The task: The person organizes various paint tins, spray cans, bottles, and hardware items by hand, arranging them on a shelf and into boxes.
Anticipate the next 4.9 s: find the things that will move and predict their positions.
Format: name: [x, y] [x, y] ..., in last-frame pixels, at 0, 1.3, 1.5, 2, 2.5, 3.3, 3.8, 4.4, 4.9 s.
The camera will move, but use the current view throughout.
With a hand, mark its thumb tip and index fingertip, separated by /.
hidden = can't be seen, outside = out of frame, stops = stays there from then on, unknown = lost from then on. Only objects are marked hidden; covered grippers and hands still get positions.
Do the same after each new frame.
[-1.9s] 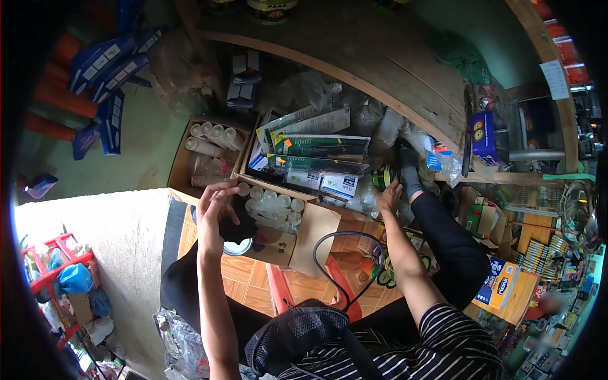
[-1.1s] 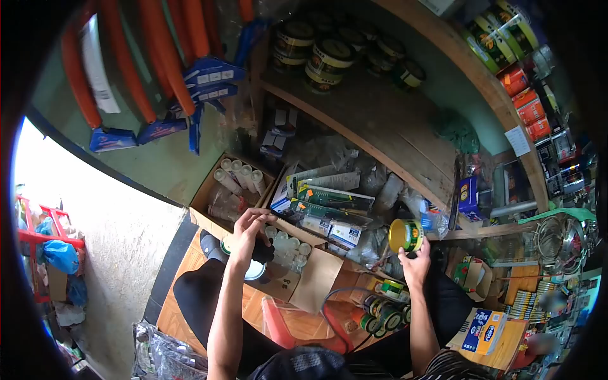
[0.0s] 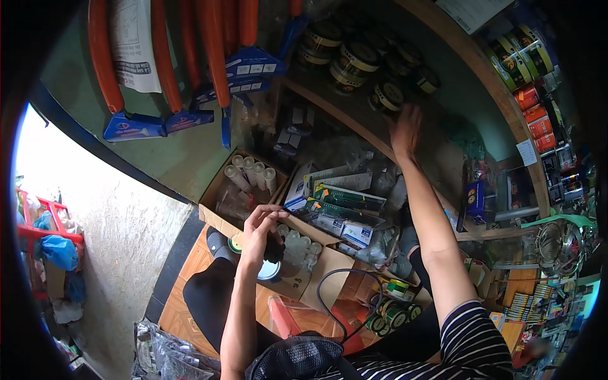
green and gold tin: [387, 97] hidden hidden hidden hidden [388, 78] stops
green and gold tin: [237, 242] [237, 242] [237, 242] [234, 247] [225, 240] [299, 287] [414, 243] [408, 65] [400, 67]
black cloth: [274, 248] [181, 262] [209, 263] hidden hidden [306, 329] [335, 300] hidden hidden
left hand: [274, 212]/[280, 208] [152, 238]/[158, 231] [188, 233]/[190, 235] [236, 254]/[236, 249] [234, 248]/[214, 233] [315, 306]/[287, 284] [348, 282]/[347, 276] [336, 330]/[339, 331] [335, 329]/[338, 328]
right hand: [390, 116]/[400, 106] [381, 98]/[386, 92] [357, 138]/[360, 124] [387, 225]/[388, 214] [388, 235]/[385, 224] [349, 324]/[358, 298] [411, 264]/[435, 213] [393, 68]/[426, 65] [383, 76]/[405, 68]

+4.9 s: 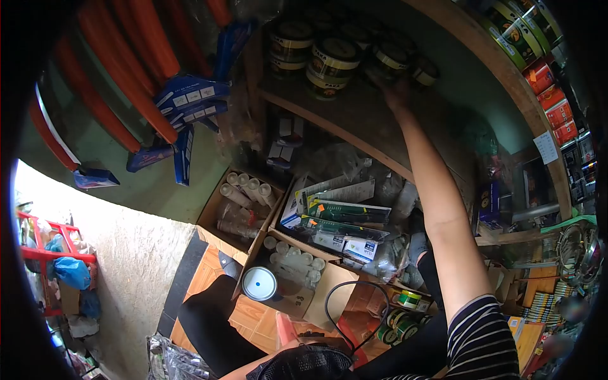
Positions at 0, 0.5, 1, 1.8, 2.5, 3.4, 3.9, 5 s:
white-lidded paint can: [259, 283] [259, 283] [259, 281] [284, 298] [405, 288] [448, 96] stops
black cloth: hidden hidden hidden hidden [314, 325] [294, 289] [300, 290] [300, 296]
left hand: [330, 353]/[335, 351] [330, 356]/[334, 351] [276, 295]/[253, 272] [309, 324]/[284, 295] [307, 307]/[310, 286] [285, 267]/[293, 272] [296, 270]/[301, 272] [302, 275]/[302, 278]
right hand: [370, 72]/[395, 59] [374, 70]/[392, 61] [393, 306]/[396, 286] [364, 328]/[372, 298] [392, 327]/[427, 270] [429, 100]/[464, 104] [412, 107]/[418, 94] [431, 125]/[431, 116]

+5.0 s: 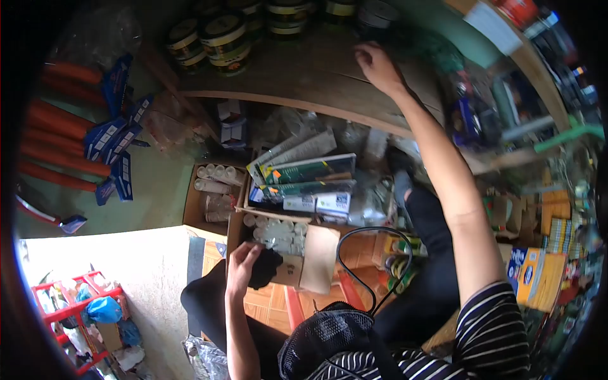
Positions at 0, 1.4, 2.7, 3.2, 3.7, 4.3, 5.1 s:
black cloth: [264, 267] [298, 318] hidden hidden hidden hidden hidden
green tub with dark lid: hidden hidden [327, 140] [290, 50] [280, 58] [276, 61] [270, 50]
left hand: [259, 246]/[264, 248] [298, 300]/[295, 297] [359, 172]/[322, 117] [324, 62]/[279, 39] [311, 72]/[254, 50] [303, 72]/[259, 46] [299, 57]/[242, 48]
right hand: [355, 55]/[355, 46] [416, 288]/[432, 281] [402, 301]/[403, 249] [407, 319]/[398, 287] [419, 293]/[415, 271] [420, 288]/[418, 269] [414, 287]/[406, 259]

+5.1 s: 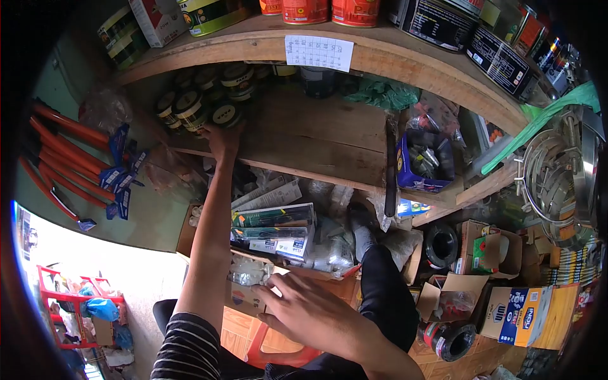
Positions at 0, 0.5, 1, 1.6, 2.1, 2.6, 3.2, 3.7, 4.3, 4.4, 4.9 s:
black cloth: hidden hidden [232, 323] [229, 322] [228, 315] [217, 309] hidden hidden hidden hidden [227, 336]
green tub with dark lid: [408, 320] [408, 320] [408, 320] [417, 312] [434, 295] [206, 134] [205, 108] [220, 106] stops
left hand: [244, 122]/[201, 119] [211, 199]/[212, 196] [223, 301]/[226, 303] [221, 299]/[224, 299] [226, 286]/[231, 286] [220, 284]/[224, 282] [213, 279]/[217, 278] [214, 280]/[218, 278] [222, 281]/[225, 279] [225, 286]/[226, 285] [236, 319]/[239, 320]
right hand: [265, 315]/[262, 290] [455, 265]/[456, 245] [379, 320]/[401, 313] [404, 316]/[428, 311] [420, 310]/[475, 281] [191, 146]/[213, 101] [198, 126]/[211, 88] [210, 129]/[232, 96] [200, 183]/[217, 146] [263, 217]/[283, 178] [377, 346]/[391, 350]

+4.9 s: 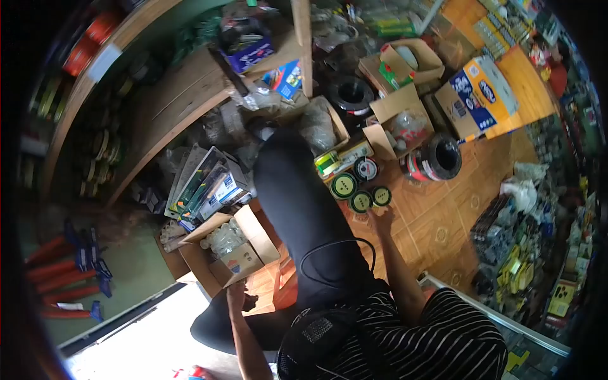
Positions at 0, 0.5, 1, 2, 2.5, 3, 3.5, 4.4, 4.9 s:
black cloth: [249, 302] [267, 295] hidden hidden hidden hidden [267, 294] [254, 287] [220, 280]
small green tin: [361, 201] [363, 192] [298, 169] [134, 119] [130, 106] stops
green tub with yellow label: [344, 185] [344, 185] [344, 185] [344, 185] [344, 185] [344, 185] [344, 185] [233, 132] [145, 95]
left hand: [242, 282]/[245, 282] [260, 282]/[263, 286] [270, 277]/[265, 276] [235, 262]/[229, 259] [228, 263]/[235, 262] [235, 265]/[234, 263] [264, 283]/[265, 286] [245, 272]/[244, 270] [208, 264]/[212, 264]
right hand: [368, 208]/[386, 204] [347, 200]/[364, 185] [365, 201]/[370, 193] [126, 133]/[124, 105] [135, 133]/[136, 124] [159, 115]/[171, 110] [374, 228]/[390, 218] [369, 170]/[369, 166] [137, 102]/[141, 77]

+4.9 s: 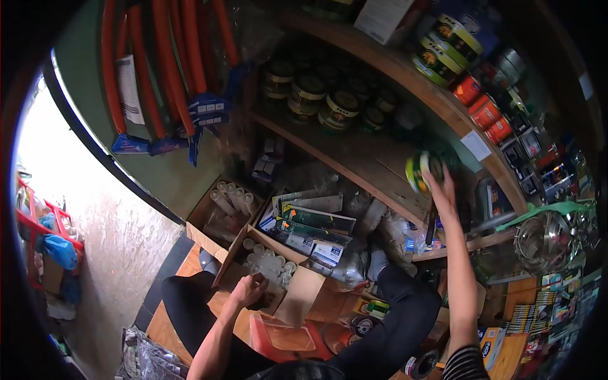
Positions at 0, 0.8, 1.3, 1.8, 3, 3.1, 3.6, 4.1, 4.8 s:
black cloth: [257, 300] [256, 296] [255, 293] [245, 334] [264, 321] hidden hidden hidden hidden
green tub with yellow label: [425, 172] [381, 107] stops
green and gold tin: [371, 351] [371, 351] [371, 351] [371, 351] [441, 292] [448, 262] [368, 143] [365, 134] [377, 147]
left hand: [267, 282]/[264, 282] [260, 276]/[257, 278] [260, 277]/[262, 277] [256, 314]/[254, 316] [272, 306]/[271, 306] [269, 298]/[267, 297] [269, 297]/[267, 296] [265, 296]/[265, 295] [306, 243]/[299, 240]
right hand: [426, 172]/[435, 159] [366, 118]/[388, 110] [392, 180]/[405, 157] [374, 361]/[379, 366] [439, 292]/[455, 294] [445, 263]/[468, 258] [354, 143]/[384, 135] [347, 142]/[376, 133] [398, 361]/[395, 359]

